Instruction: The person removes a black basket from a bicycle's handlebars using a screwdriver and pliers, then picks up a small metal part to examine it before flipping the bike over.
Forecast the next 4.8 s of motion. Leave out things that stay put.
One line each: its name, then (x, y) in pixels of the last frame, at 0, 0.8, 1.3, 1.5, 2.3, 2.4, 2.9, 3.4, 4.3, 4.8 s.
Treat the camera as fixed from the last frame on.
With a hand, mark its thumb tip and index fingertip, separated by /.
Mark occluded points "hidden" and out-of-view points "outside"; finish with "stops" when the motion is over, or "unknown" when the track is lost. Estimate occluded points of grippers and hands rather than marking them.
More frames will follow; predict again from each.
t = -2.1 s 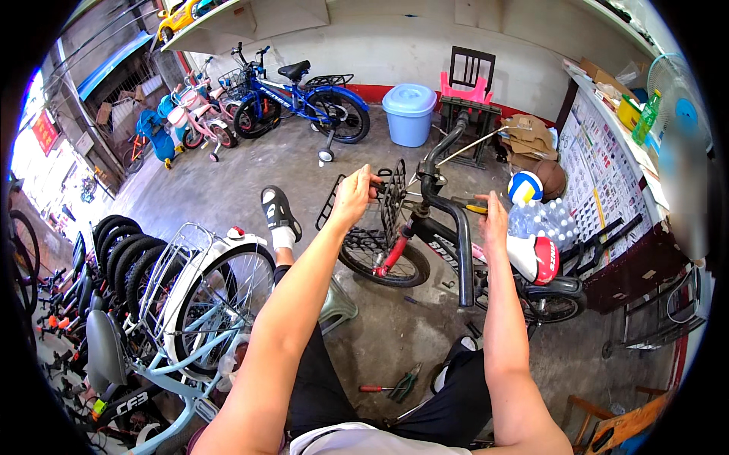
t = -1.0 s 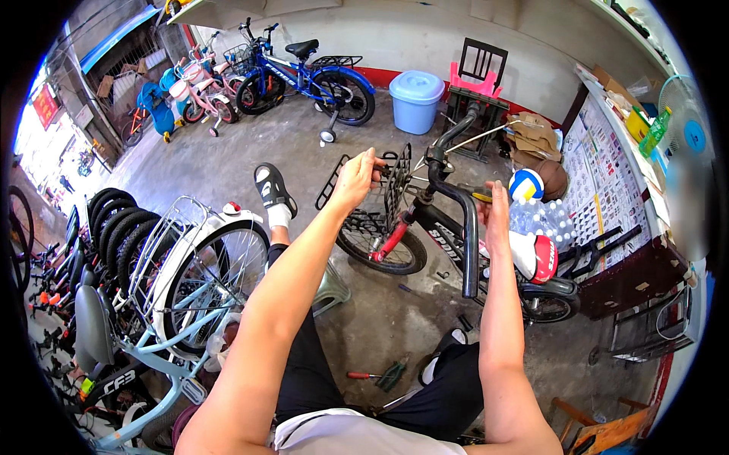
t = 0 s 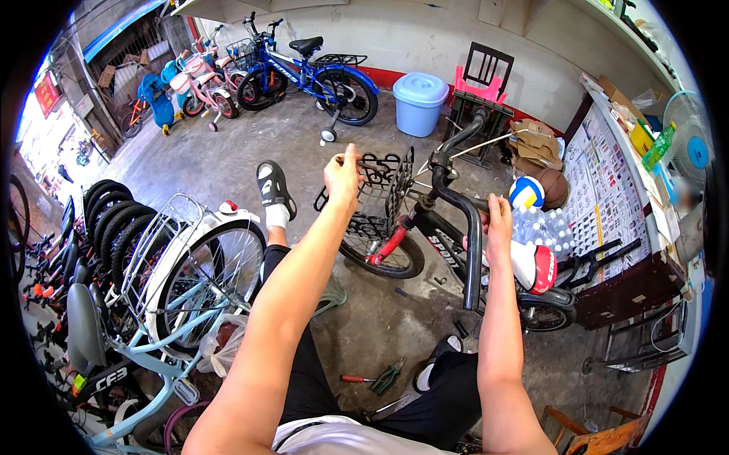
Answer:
yellow and black screwdriver: (477, 204) (479, 202) (477, 200) (476, 200) (508, 223) (495, 237) (413, 345) (370, 352) hidden hidden
left hand: (353, 147)/(359, 160) (400, 174)/(401, 181) (398, 176)/(400, 183) (392, 164)/(391, 179) (377, 243)/(382, 234) (378, 280)/(382, 275) (362, 346)/(363, 344) (366, 327)/(366, 319) (388, 233)/(379, 207) (392, 211)/(385, 203)
right hand: (494, 195)/(488, 202) (494, 195)/(490, 200) (490, 203)/(490, 197) (490, 204)/(489, 198) (544, 210)/(534, 217) (525, 213)/(518, 221) (426, 343)/(427, 349) (390, 354)/(399, 347) (404, 221)/(394, 228) (406, 198)/(410, 192)

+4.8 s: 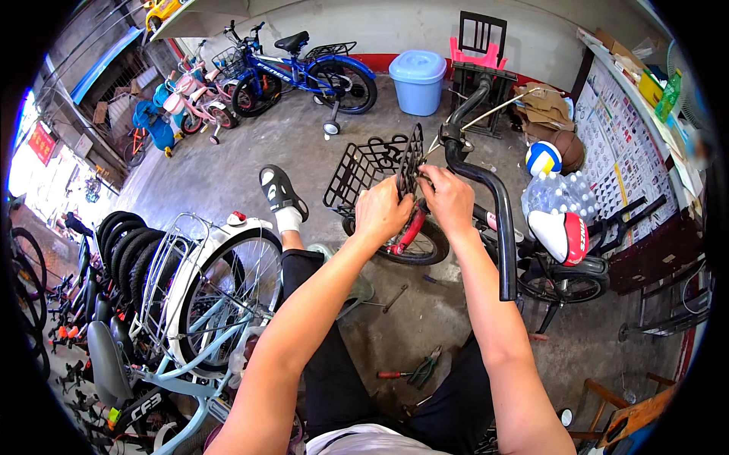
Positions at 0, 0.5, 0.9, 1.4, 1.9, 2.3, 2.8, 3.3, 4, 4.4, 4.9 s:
green-handled needle-nose pliers: hidden hidden hidden hidden hidden hidden (505, 451) (507, 442) (587, 370) (410, 307) (434, 311)
left hand: (409, 195)/(400, 187) (408, 195)/(400, 186) (407, 197)/(400, 190) (417, 206)/(398, 187) (415, 344)/(412, 334) (414, 378)/(411, 371) (589, 335)/(593, 324) (572, 362)/(578, 350) (584, 345)/(588, 328) (426, 325)/(432, 306) (426, 305)/(429, 294)
right hand: (422, 179)/(425, 172) (419, 178)/(421, 172) (423, 181)/(423, 174) (425, 179)/(427, 170) (461, 249)/(463, 240) (583, 349)/(585, 340) outside (499, 443)/outside (551, 379)/(572, 367) (404, 373)/(424, 320) (442, 276)/(409, 274)

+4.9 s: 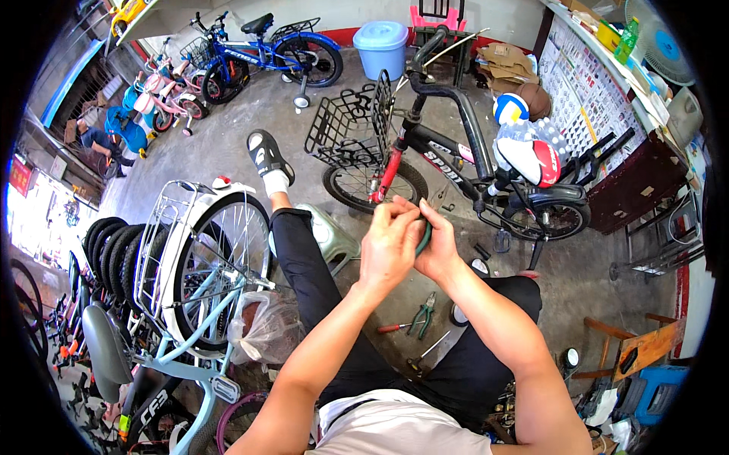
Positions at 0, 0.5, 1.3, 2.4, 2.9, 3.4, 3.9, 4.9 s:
green-handled needle-nose pliers: (423, 235) (422, 216) (469, 252) (439, 187) (398, 154) stops
left hand: (414, 223)/(415, 213) (406, 223)/(404, 208) (390, 282)/(390, 280) (361, 168)/(358, 154) (384, 136)/(373, 127) (382, 138)/(374, 130) (384, 137)/(373, 123) (384, 137)/(373, 131)
right hand: (425, 198)/(393, 200) (446, 193)/(411, 184) (466, 243)/(455, 246) (428, 210)/(421, 202) (390, 178)/(388, 175) (393, 179)/(404, 165) (394, 179)/(403, 167) (393, 178)/(397, 170)

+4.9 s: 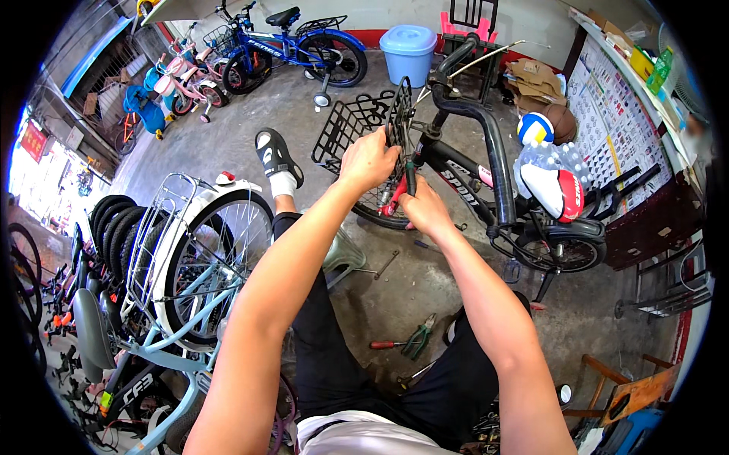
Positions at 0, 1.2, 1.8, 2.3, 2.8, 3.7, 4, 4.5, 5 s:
right hand: (403, 194)/(409, 184) (395, 199)/(409, 175) (393, 193)/(410, 167) (394, 191)/(412, 164) (385, 188)/(408, 164) (399, 188)/(404, 173) (403, 189)/(412, 172) (400, 190)/(399, 180) (405, 193)/(409, 181)

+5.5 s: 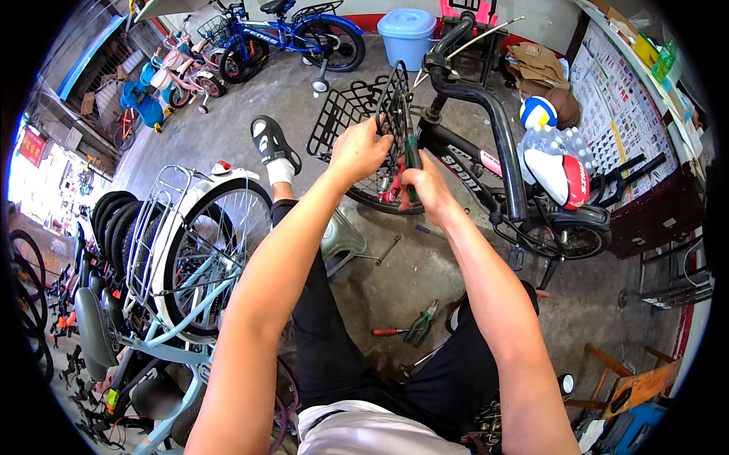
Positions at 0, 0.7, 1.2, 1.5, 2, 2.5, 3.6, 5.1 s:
black wire bicycle basket: (355, 117) (359, 137) (359, 137) (359, 137) (359, 137) (359, 137) (353, 116) (353, 122)
green-handled needle-nose pliers: (411, 150) (426, 226) (394, 282) (391, 288) stops
green and black combination pliers: (421, 324) (421, 324) (421, 324) (425, 319) (435, 289) (421, 179) (415, 150) (410, 155)
left hand: (390, 137)/(385, 129) (414, 228)/(428, 231) (395, 296)/(386, 291) (421, 321)/(411, 310) (434, 292)/(427, 295) (423, 201)/(428, 180) (400, 132)/(392, 126) (403, 139)/(399, 131)
right hand: (404, 177)/(399, 163) (423, 247)/(437, 236) (450, 265)/(456, 243) (464, 263)/(471, 242) (456, 257)/(466, 233) (425, 183)/(413, 186) (418, 180)/(427, 150) (411, 182)/(427, 145)

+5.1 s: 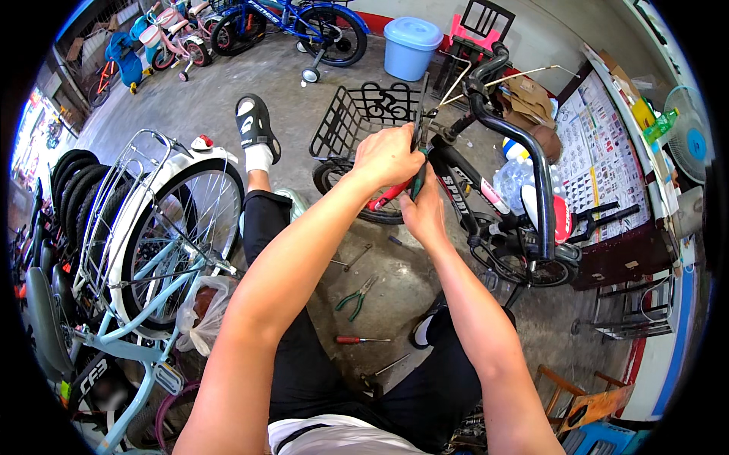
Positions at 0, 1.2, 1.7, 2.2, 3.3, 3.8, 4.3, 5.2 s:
black wire bicycle basket: (367, 123) (369, 123) (371, 125) (373, 124) (370, 126) (370, 127) (369, 126) (345, 144)
green and black combination pliers: (419, 171) (442, 172) (453, 177) (461, 178) (476, 179) (470, 179) (480, 183) (403, 317)
left hand: (415, 153)/(409, 142) (405, 154)/(401, 143) (396, 157)/(398, 140) (404, 158)/(397, 147) (404, 159)/(397, 146) (405, 160)/(397, 147) (405, 156)/(396, 142) (411, 156)/(404, 149)
right hand: (407, 196)/(428, 162) (422, 201)/(437, 164) (429, 206)/(435, 170) (429, 207)/(434, 176) (421, 204)/(421, 173) (416, 202)/(418, 172) (433, 204)/(450, 171) (391, 336)/(392, 333)

